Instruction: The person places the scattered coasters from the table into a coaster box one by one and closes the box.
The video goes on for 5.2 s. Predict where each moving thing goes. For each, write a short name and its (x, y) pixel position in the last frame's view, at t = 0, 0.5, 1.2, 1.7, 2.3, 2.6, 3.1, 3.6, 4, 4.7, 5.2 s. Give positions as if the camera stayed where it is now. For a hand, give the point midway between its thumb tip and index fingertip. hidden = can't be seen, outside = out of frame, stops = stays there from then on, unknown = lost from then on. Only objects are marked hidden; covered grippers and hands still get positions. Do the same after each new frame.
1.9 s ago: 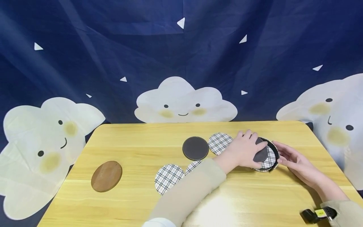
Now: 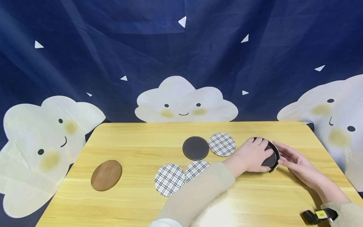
left hand: (271, 161) (269, 161) (262, 162) (249, 163) (223, 167) (212, 176) (196, 185) (187, 188) (182, 187) (181, 184) (181, 183)

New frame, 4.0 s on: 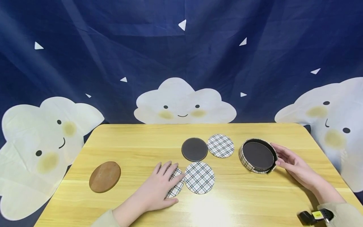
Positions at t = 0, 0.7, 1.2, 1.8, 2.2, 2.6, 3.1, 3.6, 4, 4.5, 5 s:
white plaid coaster: (170, 181) (169, 181) (169, 181) (173, 173) (182, 167) (195, 162) (212, 161) (225, 161) (237, 158) (252, 156) (259, 156)
left hand: (181, 188) (180, 185) (180, 184) (183, 176) (192, 170) (205, 166) (221, 166) (234, 166) (247, 164) (261, 163) (268, 162)

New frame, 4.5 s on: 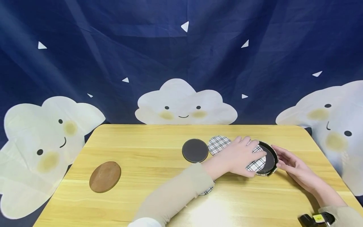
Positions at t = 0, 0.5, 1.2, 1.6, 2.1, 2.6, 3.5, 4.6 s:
white plaid coaster: (252, 158) (259, 158) stops
left hand: (262, 165) (269, 164) (272, 165) (273, 165) (272, 165) (263, 160) (229, 149) (207, 152)

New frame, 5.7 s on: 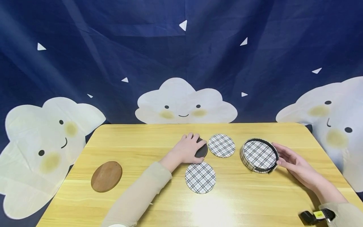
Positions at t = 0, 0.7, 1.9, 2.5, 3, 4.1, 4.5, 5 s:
dark round coaster: (196, 148) (203, 147) (227, 149) (243, 150) (254, 152) (264, 155) stops
left hand: (205, 151) (212, 151) (236, 153) (251, 155) (263, 159) (273, 162) stops

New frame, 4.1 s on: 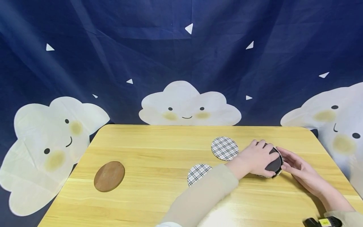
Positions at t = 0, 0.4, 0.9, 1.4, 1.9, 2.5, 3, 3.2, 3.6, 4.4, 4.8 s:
white plaid coaster: (225, 149) (225, 149) (225, 149) (225, 149) (225, 149) (225, 149) (226, 149) (226, 149) (226, 149) (229, 147) (235, 146)
left hand: (277, 166) (277, 166) (276, 166) (267, 159) (251, 150) (239, 150) (236, 153) (236, 152) (236, 152) (238, 151) (243, 151)

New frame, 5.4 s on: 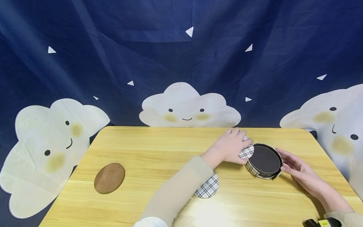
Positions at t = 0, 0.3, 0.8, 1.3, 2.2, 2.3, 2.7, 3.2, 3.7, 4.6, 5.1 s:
white plaid coaster: (242, 148) (249, 150) (261, 156) (265, 158) (268, 160) (268, 160) (268, 160) (267, 159) stops
left hand: (250, 152) (258, 155) (271, 161) (275, 165) (279, 167) (279, 167) (279, 167) (271, 161) (256, 162) (228, 181) (219, 186)

